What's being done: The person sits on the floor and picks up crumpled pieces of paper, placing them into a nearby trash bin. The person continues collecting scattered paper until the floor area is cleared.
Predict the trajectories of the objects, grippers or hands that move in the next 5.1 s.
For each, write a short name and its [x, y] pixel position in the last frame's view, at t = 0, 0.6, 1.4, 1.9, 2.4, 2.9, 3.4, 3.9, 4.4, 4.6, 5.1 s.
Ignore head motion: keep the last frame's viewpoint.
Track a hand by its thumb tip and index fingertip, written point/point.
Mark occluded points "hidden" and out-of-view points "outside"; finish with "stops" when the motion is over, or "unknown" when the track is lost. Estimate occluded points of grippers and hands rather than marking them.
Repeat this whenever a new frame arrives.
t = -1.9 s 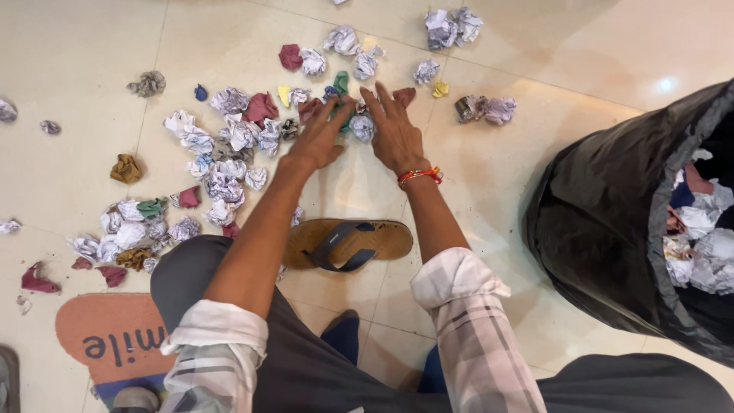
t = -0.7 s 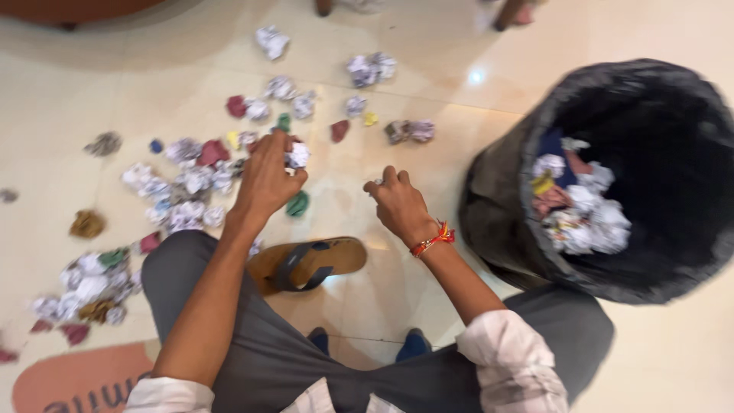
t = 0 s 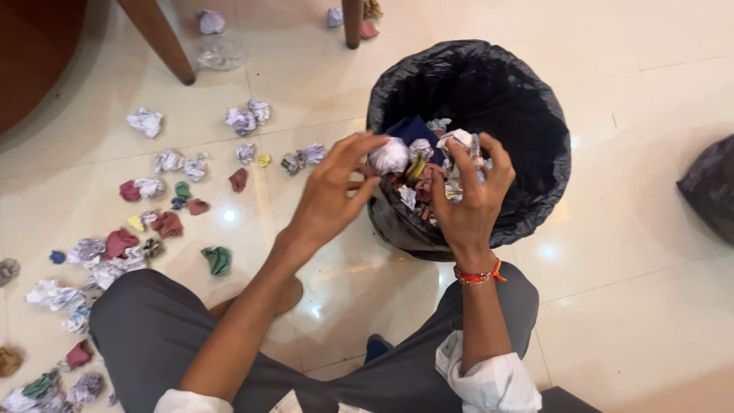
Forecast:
white crumpled paper ball: [390, 155] [426, 140] stops
green crumpled paper: [216, 260] [216, 260] [216, 260] [243, 248] [259, 217] [444, 160] [458, 138] stops
white crumpled paper ball: hidden hidden [124, 257] [127, 253] [202, 219] [344, 160] hidden hidden hidden hidden hidden
reddish-brown crumpled paper: [239, 180] [239, 180] [239, 180] [239, 180] [239, 180] [239, 180] [239, 180] [239, 180] [239, 180] [239, 180] [255, 206]
left hand: [377, 180]/[382, 139] [272, 208]/[282, 165] [175, 272]/[137, 242] [165, 265]/[165, 256] [210, 226]/[202, 214] [350, 173]/[353, 145] [410, 161]/[427, 114] [222, 198]/[216, 162] [228, 200]/[220, 166] [242, 187]/[235, 149] [262, 217]/[264, 195]
right hand: [438, 173]/[450, 144] [483, 183]/[472, 171] [232, 250]/[195, 234] [244, 251]/[229, 246] [249, 225]/[231, 218] [431, 173]/[430, 154] [492, 186]/[489, 148] [445, 171]/[430, 161] [301, 150]/[284, 128] [317, 160]/[300, 130] [321, 169]/[313, 146]

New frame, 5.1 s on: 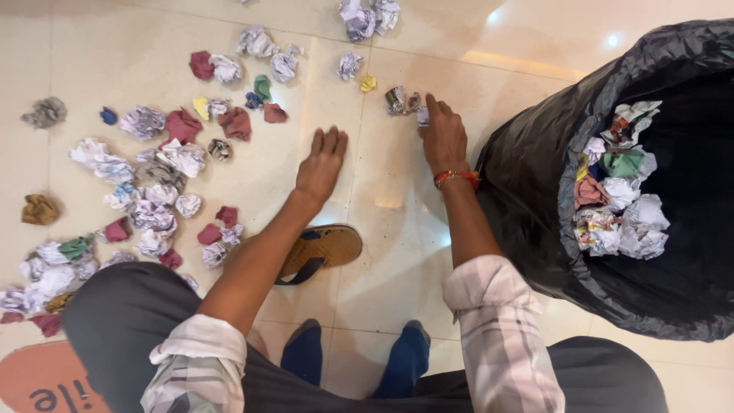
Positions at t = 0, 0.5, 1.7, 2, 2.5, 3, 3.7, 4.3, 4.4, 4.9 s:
brown flip-flop with dark strap: [315, 252] [315, 252] [315, 252] [315, 252] [315, 252] [315, 252] [313, 274] [244, 364] [223, 380] outside
reddish-brown crumpled paper: [337, 151] [344, 193] hidden hidden hidden hidden hidden hidden hidden hidden
lilac crumpled paper ball: [422, 115] [389, 212] hidden hidden hidden hidden hidden hidden hidden hidden
left hand: [329, 158]/[340, 133] [333, 204]/[346, 197] [523, 283]/[603, 243] [329, 211]/[341, 141] [117, 297]/[90, 238] [128, 346]/[130, 306] outside outside outside outside
right hand: [424, 131]/[428, 98] [392, 220]/[391, 205] [570, 338]/[616, 309] [555, 309]/[580, 283] [549, 274]/[569, 259] [486, 315]/[476, 287] [285, 337]/[247, 294] outside outside outside

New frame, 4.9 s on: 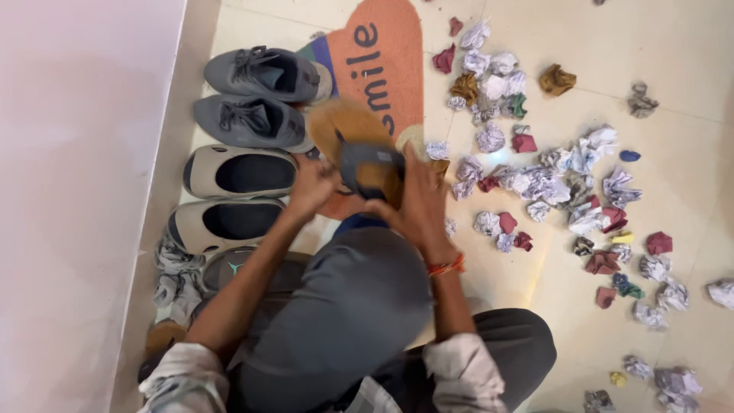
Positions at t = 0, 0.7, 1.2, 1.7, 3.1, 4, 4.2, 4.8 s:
brown flip-flop with dark strap: [361, 153] [284, 46] stops
long maroon paper scrap: [569, 32] [569, 32] [569, 32] [569, 32] [529, 217] [553, 251] [553, 251] hidden
white printed paper ball: hidden hidden hidden hidden hidden [523, 250] [519, 246] [641, 344]
small lilac-white paper ball: hidden hidden hidden hidden [514, 245] [537, 268] [544, 280] outside
left hand: [341, 178]/[344, 177] [232, 63]/[233, 59] [289, 14]/outside [402, 45]/outside [512, 215]/[524, 205] [503, 258]/[532, 241] [511, 242]/[530, 236] [635, 356]/[653, 332]
right hand: [367, 205]/[412, 147] [496, 245]/[519, 226] [504, 242]/[524, 223] [515, 247]/[537, 228] [526, 258]/[553, 247] [527, 269]/[561, 267] [537, 279]/[565, 279] outside

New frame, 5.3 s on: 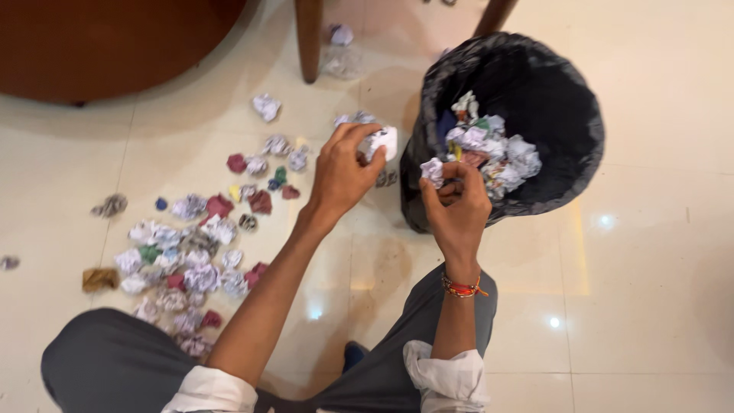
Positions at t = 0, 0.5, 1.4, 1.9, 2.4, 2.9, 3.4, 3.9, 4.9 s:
white printed paper ball: [381, 143] [457, 141] hidden hidden hidden hidden hidden hidden hidden
small lilac-white paper ball: [432, 172] [464, 161] hidden hidden hidden hidden hidden hidden hidden
white crumpled paper wad: hidden hidden hidden [240, 271] [244, 267] [291, 185] [420, 124] hidden hidden
maroon crumpled paper: [256, 274] [256, 274] [256, 274] [250, 269] [285, 235] [340, 182] [448, 141] hidden hidden
left hand: [381, 149]/[377, 127] [426, 172]/[453, 150] [234, 264]/[247, 233] [246, 293]/[232, 262] [249, 281]/[239, 259] [299, 201]/[283, 169] [420, 146]/[411, 96] [308, 188]/[289, 149] [227, 298]/[215, 277]
right hand: [424, 180]/[444, 168] [458, 178]/[469, 153] [314, 230]/[302, 215] [267, 280]/[252, 261] [258, 258]/[254, 252] [335, 185]/[337, 176] [441, 147]/[450, 132] [394, 158]/[385, 150] [255, 277]/[237, 258]

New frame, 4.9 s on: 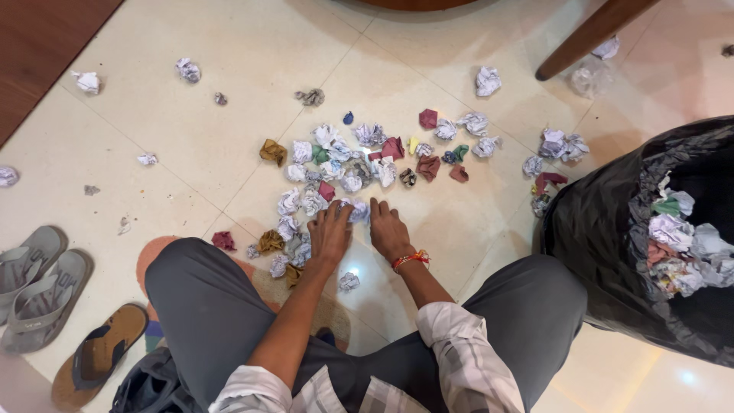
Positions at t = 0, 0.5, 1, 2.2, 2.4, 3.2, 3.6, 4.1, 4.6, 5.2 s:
lilac-white crumpled paper wad: [357, 210] [370, 211] [512, 164] [655, 184] [655, 184] [655, 184] [655, 184] [655, 184] hidden hidden
small white crumpled paper: hidden [391, 208] [596, 195] hidden hidden hidden hidden hidden hidden hidden
white printed paper ball: hidden hidden hidden hidden hidden [335, 210] [427, 170] [699, 214] [728, 257] hidden
small maroon paper ball: [389, 249] [389, 249] [389, 249] [389, 249] [389, 249] [381, 219] [477, 189] [729, 264] hidden hidden
left hand: [349, 230]/[352, 207] [368, 217]/[363, 199] [544, 188]/[553, 157] [373, 176]/[387, 133] [317, 211]/[308, 167] [336, 219]/[328, 197] [438, 181]/[438, 156] [702, 237]/[729, 208] [712, 234]/outside [341, 205]/[348, 179]
right hand: [379, 227]/[375, 202] [393, 214]/[394, 198] [585, 197]/[612, 178] [496, 211]/[503, 187] [412, 239]/[417, 211] [378, 223]/[383, 211] [477, 200]/[487, 176] outside outside [484, 228]/[474, 202]

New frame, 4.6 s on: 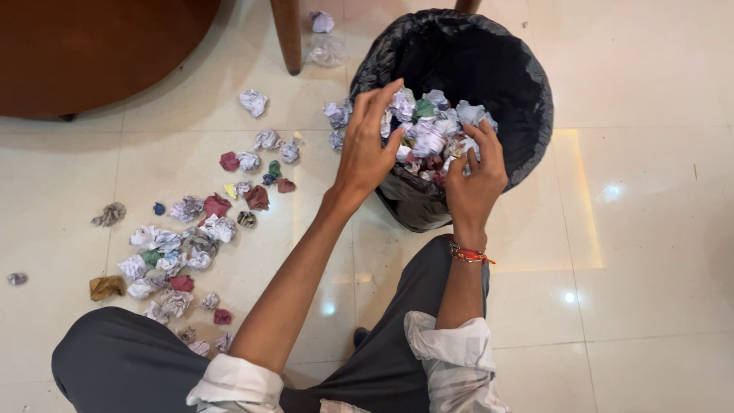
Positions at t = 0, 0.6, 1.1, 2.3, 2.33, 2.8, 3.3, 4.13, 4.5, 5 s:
white crumpled paper ball: hidden hidden [214, 330] [229, 210] [241, 198] [403, 99] hidden hidden hidden hidden
small white printed paper ball: [258, 335] [258, 335] [257, 334] [286, 168] [306, 161] hidden hidden hidden hidden hidden
mustard-brown crumpled paper: [192, 364] [192, 364] [192, 364] [192, 364] [192, 364] [192, 364] [192, 364] [192, 364] [181, 340] [126, 311]
white and maroon paper bunch: hidden hidden hidden hidden hidden [231, 304] [221, 304] [213, 304] [214, 306] [182, 280]
left hand: [399, 131]/[394, 81] [178, 291]/[171, 265] [213, 338]/[183, 318] [238, 210]/[223, 201] [250, 200]/[236, 192] [405, 122]/[392, 66] [321, 170]/[325, 124] [221, 341]/[191, 332] [225, 337]/[194, 324] [183, 305]/[152, 290]
right hand: [465, 158]/[466, 124] [279, 233]/[255, 219] [253, 340]/[246, 318] [276, 173]/[272, 158] [296, 166]/[293, 151] [457, 154]/[471, 114] [435, 145]/[432, 121] [236, 297]/[220, 281] [236, 307]/[225, 293] [203, 285]/[196, 270]

